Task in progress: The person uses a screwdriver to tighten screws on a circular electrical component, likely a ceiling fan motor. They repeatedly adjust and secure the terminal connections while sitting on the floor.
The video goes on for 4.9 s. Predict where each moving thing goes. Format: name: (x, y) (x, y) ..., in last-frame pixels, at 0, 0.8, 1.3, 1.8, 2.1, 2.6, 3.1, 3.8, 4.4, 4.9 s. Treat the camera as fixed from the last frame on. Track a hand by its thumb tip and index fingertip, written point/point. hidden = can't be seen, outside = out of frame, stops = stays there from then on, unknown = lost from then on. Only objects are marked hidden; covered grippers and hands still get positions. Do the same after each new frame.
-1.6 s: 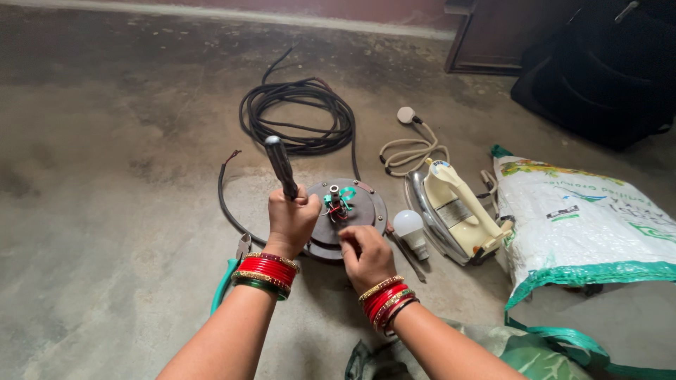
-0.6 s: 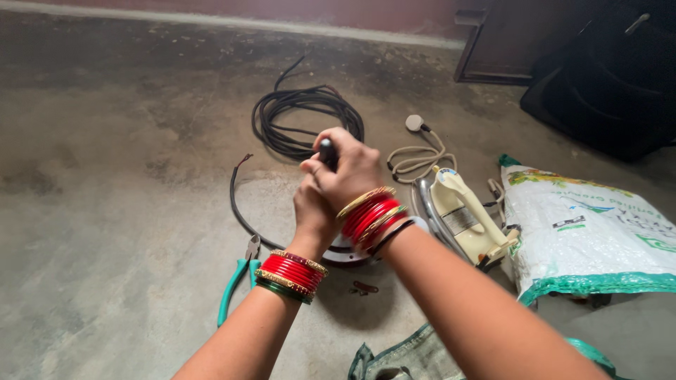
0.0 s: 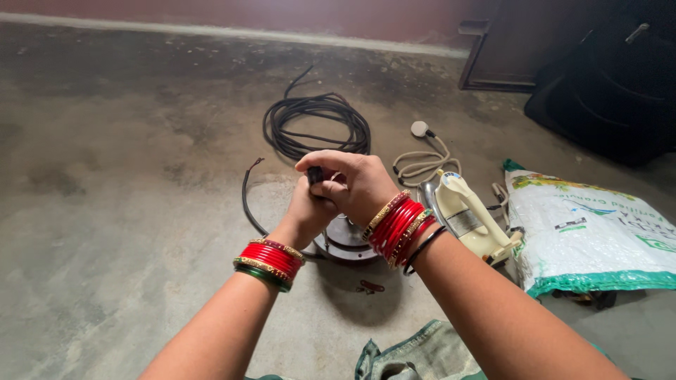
black-handled screwdriver: (319, 195) (328, 200) (325, 202) (325, 200) (323, 201) (336, 199) (327, 203) (330, 198) (334, 203) (335, 201)
left hand: (345, 192)/(344, 180) (324, 187)/(340, 184) (323, 190)/(339, 192) (331, 205)/(330, 199) (326, 207)/(335, 200) (334, 194)/(336, 189) (326, 195)/(337, 194) (325, 201)/(333, 191) (333, 201)/(338, 202) (333, 201)/(338, 205)
right hand: (313, 190)/(301, 163) (316, 174)/(328, 156) (315, 186)/(311, 166) (303, 178)/(318, 158) (320, 187)/(308, 161) (317, 172)/(339, 152) (322, 184)/(313, 154) (321, 173)/(335, 152) (322, 175)/(324, 153) (318, 173)/(344, 158)

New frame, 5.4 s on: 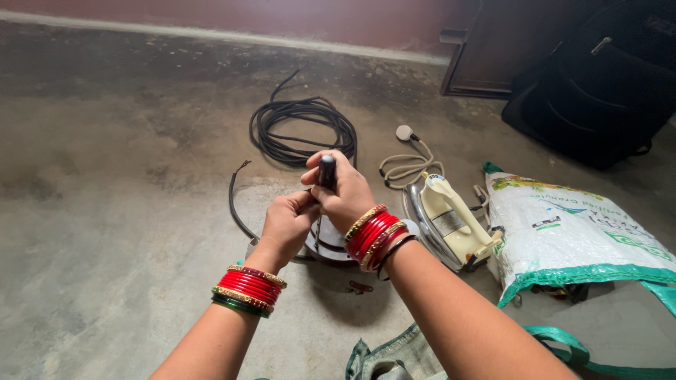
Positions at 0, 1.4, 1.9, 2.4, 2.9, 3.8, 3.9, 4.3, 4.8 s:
black-handled screwdriver: (322, 201) (321, 206) (324, 181) (316, 209) (316, 208) (317, 206) (317, 205) (315, 208) (321, 203)
right hand: (314, 187)/(315, 163) (303, 137)/(315, 172) (294, 144)/(308, 162) (301, 141)/(299, 172) (315, 139)/(309, 164) (298, 144)/(286, 150) (292, 149)/(282, 156) (287, 165)/(311, 161) (305, 191)/(312, 164)

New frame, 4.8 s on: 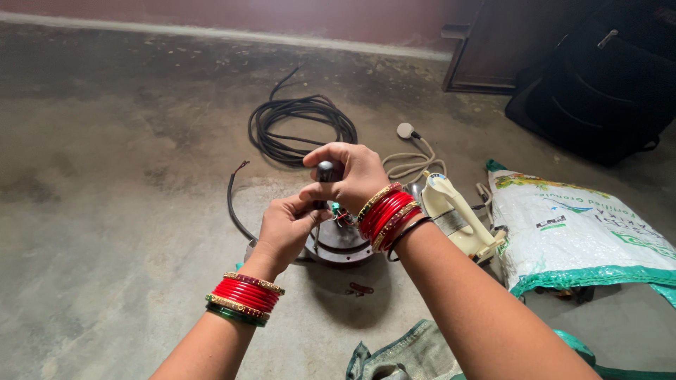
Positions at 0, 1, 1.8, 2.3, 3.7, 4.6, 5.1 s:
black-handled screwdriver: (320, 206) (371, 189) (343, 193) (346, 198) (390, 210) (392, 198) (378, 207)
left hand: (328, 213)/(332, 206) (296, 209)/(302, 210) (293, 202)/(303, 210) (290, 200)/(305, 213) (304, 225)/(315, 248) (324, 232)/(344, 240) (317, 236)/(334, 240)
right hand: (303, 194)/(310, 165) (351, 186)/(362, 178) (329, 200)/(349, 197) (347, 207)/(343, 199) (372, 214)/(372, 200) (382, 170)/(396, 161) (376, 170)/(390, 160)

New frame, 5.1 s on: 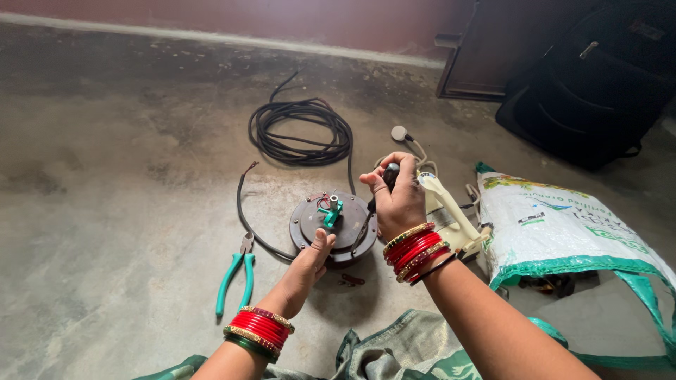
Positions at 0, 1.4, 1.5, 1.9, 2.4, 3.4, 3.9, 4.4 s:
black-handled screwdriver: (373, 205) (369, 204) (370, 205) (369, 204) (368, 205) (362, 207) (357, 211) (358, 183)
left hand: (316, 232)/(331, 237) (342, 222)/(360, 224) (342, 222)/(361, 224) (342, 221)/(360, 223) (343, 223)/(361, 225) (359, 224)/(366, 219) (358, 222)/(360, 215) (349, 226)/(355, 214)
right hand: (371, 171)/(384, 162) (367, 170)/(379, 161) (367, 170)/(379, 161) (366, 169)/(378, 160) (366, 170)/(376, 162) (351, 181)/(361, 168) (342, 181)/(356, 177) (336, 157)/(348, 168)

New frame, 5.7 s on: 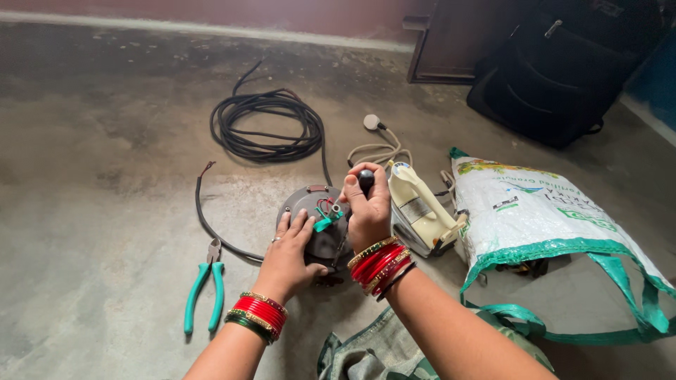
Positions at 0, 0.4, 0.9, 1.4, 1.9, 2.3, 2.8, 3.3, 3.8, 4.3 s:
black-handled screwdriver: (353, 213) (348, 209) (346, 195) (328, 208) (322, 200) (323, 196) (329, 193) (333, 199) (343, 196) (335, 203)
left hand: (323, 273)/(312, 216) (320, 268)/(298, 220) (325, 277)/(297, 203) stops
right hand: (350, 175)/(354, 173) (350, 139)/(354, 167) (336, 150)/(340, 174) (318, 164)/(329, 184) (307, 164)/(309, 181) (315, 179)/(321, 149) (325, 149)/(326, 182) (341, 146)/(340, 174) (350, 139)/(349, 146) (334, 142)/(341, 172)

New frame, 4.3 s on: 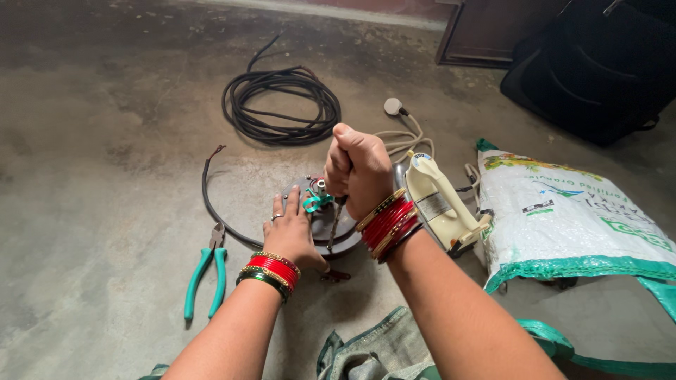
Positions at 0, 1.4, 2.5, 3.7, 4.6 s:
black-handled screwdriver: (341, 201) (350, 189) (335, 197) (341, 180) (338, 197)
right hand: (343, 128)/(350, 163) (364, 144)/(368, 127) (337, 140)/(347, 162) (331, 128)/(331, 154) (334, 144)/(346, 165)

